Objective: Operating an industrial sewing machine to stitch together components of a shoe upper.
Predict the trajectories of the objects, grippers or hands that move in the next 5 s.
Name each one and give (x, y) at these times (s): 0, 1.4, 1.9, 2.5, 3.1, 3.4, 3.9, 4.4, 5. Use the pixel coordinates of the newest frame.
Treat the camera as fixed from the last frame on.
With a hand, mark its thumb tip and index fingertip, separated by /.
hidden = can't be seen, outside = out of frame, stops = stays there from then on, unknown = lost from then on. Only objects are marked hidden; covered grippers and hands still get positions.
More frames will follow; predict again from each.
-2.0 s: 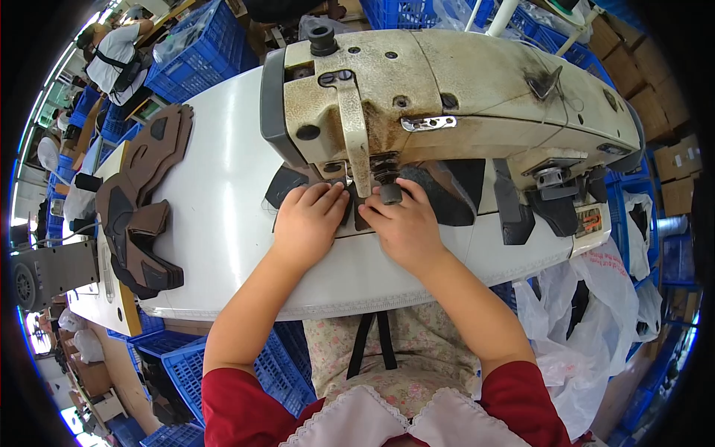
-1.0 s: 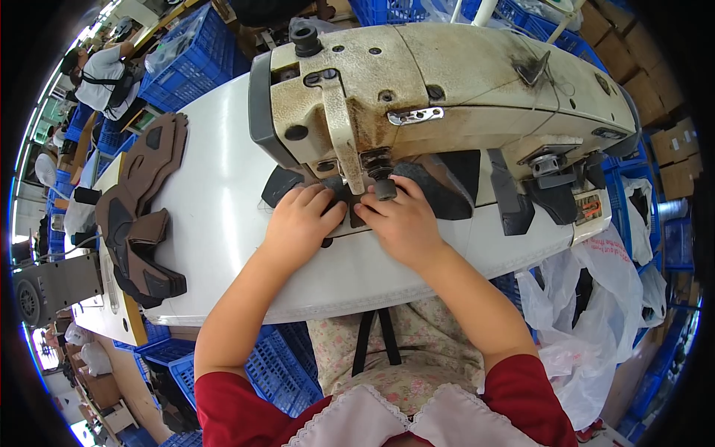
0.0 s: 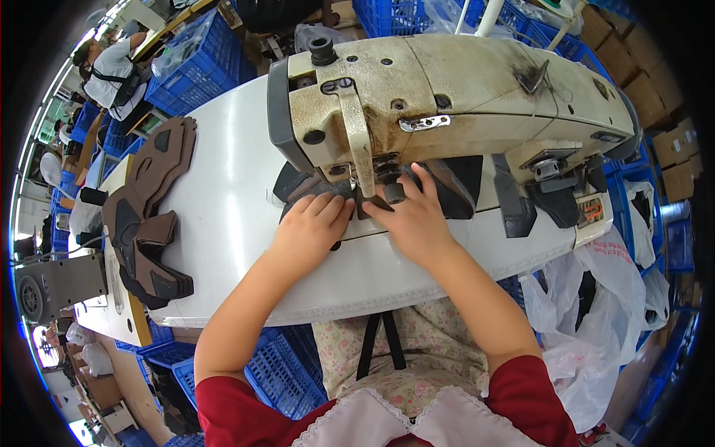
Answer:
orange-handled thread snips: (591, 211) (591, 211) (591, 211) (591, 211) (591, 211) (591, 211) (584, 213) (538, 246) hidden
gray sewing machine handwheel: (633, 130) (633, 130) (613, 115) (622, 125) (626, 128) (625, 142) stops
left hand: (335, 223)/(348, 201) (317, 227)/(335, 215) (312, 226)/(327, 215) (322, 223)/(336, 211) (334, 198)/(335, 190) (336, 176)/(325, 173) (331, 180)/(323, 179) (338, 179)/(332, 177) (345, 179)/(340, 174)
right hand: (382, 216)/(370, 208) (579, 189)/(590, 172) (620, 131)/(616, 128) (619, 150)/(613, 145) (632, 132)/(619, 133) (600, 193)/(595, 188) (584, 217)/(582, 206) (537, 251)/(533, 236) (380, 191)/(389, 178)

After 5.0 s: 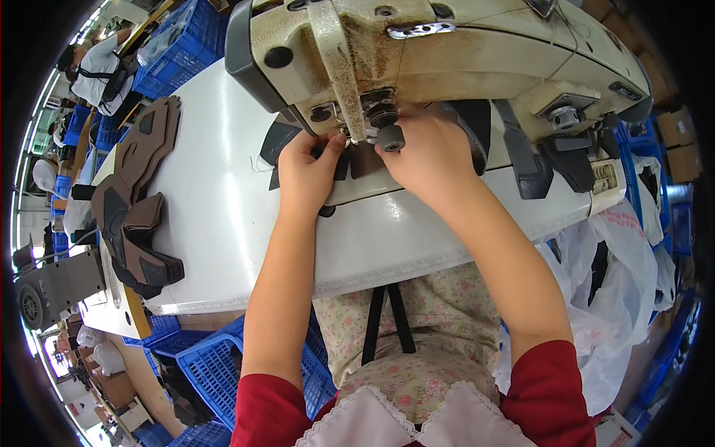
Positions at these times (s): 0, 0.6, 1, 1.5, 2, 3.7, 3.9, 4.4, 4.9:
orange-handled thread snips: hidden hidden hidden (366, 141) (364, 143) (418, 190) (456, 220) (462, 293) (408, 272)
left hand: (339, 138)/(334, 134) (334, 137)/(331, 136) (330, 134)/(330, 136) (334, 137)/(332, 143) (328, 136)/(322, 146) (347, 171)/(341, 168) (353, 169)/(344, 167) (327, 237)/(332, 243) (351, 239)/(360, 243)
right hand: (379, 148)/(388, 134) (377, 143)/(381, 136) (381, 149)/(376, 137) (373, 150)/(386, 135) (380, 148)/(374, 136) (416, 193)/(419, 178) (442, 225)/(447, 203) (447, 288)/(449, 260) (401, 276)/(407, 261)

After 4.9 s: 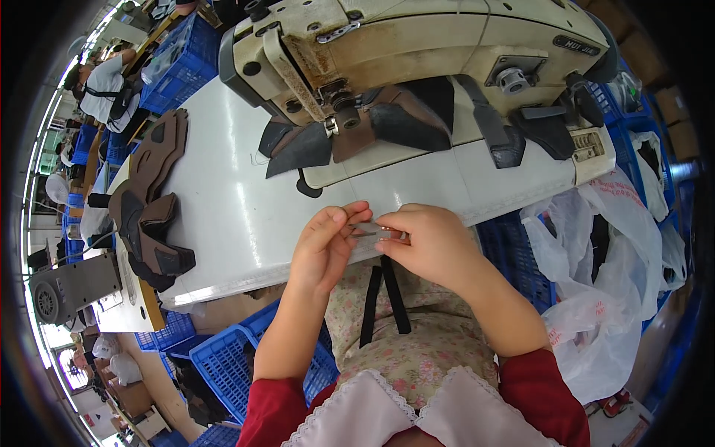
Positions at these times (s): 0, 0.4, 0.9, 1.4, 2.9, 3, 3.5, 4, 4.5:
orange-handled thread snips: (382, 234) (427, 282) (595, 150) (573, 136) (578, 140) stops
left hand: (337, 214)/(345, 217) (334, 210)/(343, 212) (322, 213)/(330, 215) (331, 215)/(339, 217) (341, 149)/(337, 155) (336, 143)/(331, 148) (322, 123)/(319, 127) (325, 125)/(319, 130) (325, 128)/(326, 122)
right hand: (384, 245)/(390, 233) (435, 290)/(429, 269) (592, 147)/(593, 139) (583, 142)/(578, 134) (352, 151)/(353, 148) (352, 144)/(353, 142) (353, 130)/(358, 131) stops

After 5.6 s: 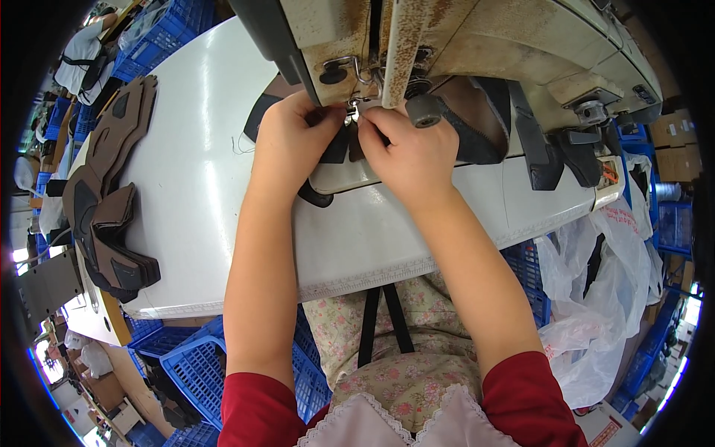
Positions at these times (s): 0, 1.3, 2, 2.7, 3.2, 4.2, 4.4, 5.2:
left hand: (337, 112)/(338, 102) (338, 118)/(341, 106) (338, 126)/(340, 114) (337, 124)/(339, 112) stops

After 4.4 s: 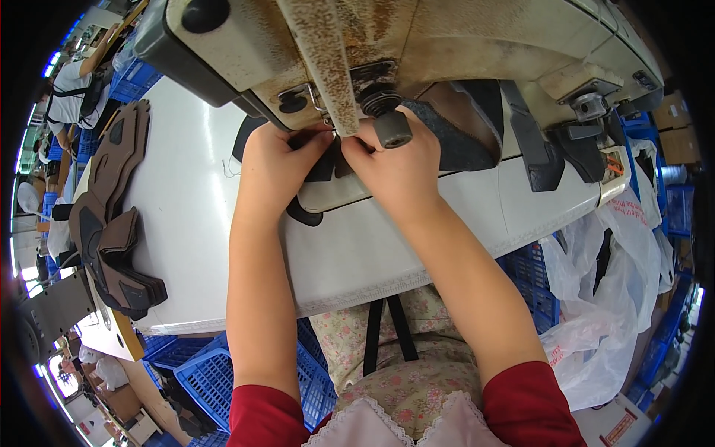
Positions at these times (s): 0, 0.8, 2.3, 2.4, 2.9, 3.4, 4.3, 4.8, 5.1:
left hand: (326, 135)/(322, 125) (325, 135)/(323, 123) (258, 115)/(263, 111) (231, 111)/(239, 106) (267, 157)/(266, 156) (301, 146)/(302, 137) (291, 200)/(305, 161) (312, 218)/(330, 180) (313, 209)/(327, 174)
right hand: (352, 137)/(356, 137) (353, 135)/(358, 135) (373, 137)/(368, 120) (376, 138)/(368, 119) (368, 147)/(355, 131) (345, 173)/(342, 158) (364, 179)/(350, 164) (377, 199)/(358, 183) (379, 190)/(357, 175)

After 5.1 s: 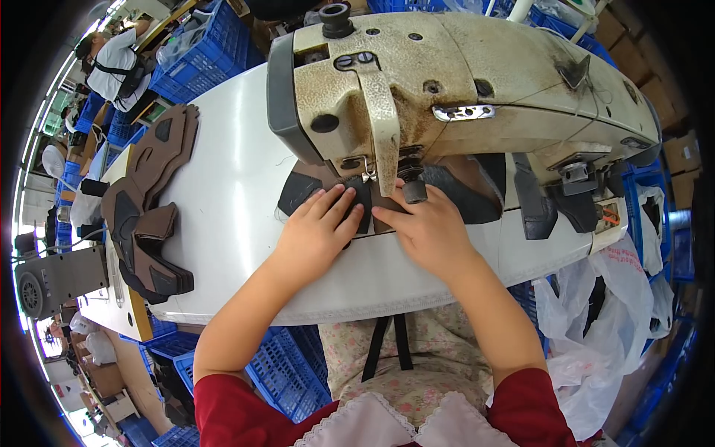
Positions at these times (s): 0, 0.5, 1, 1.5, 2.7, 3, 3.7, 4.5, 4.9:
brown and black shoe upper: (378, 199) (379, 195) (380, 196) (380, 195) (380, 192) (380, 190) (377, 180) (377, 170) (369, 168)
left hand: (342, 233)/(357, 206) (342, 224)/(359, 197) (346, 230)/(361, 209) (349, 226)/(362, 205) (333, 229)/(352, 212) (340, 226)/(354, 206) (336, 219)/(350, 206) (353, 196)/(352, 193) (355, 185)/(351, 180)
right hand: (398, 226)/(382, 212) (398, 215)/(381, 204) (398, 223)/(385, 214) (398, 220)/(384, 210) (397, 220)/(386, 210) (399, 218)/(387, 207) (412, 208)/(404, 205) (404, 186)/(402, 183) (404, 178)/(395, 175)

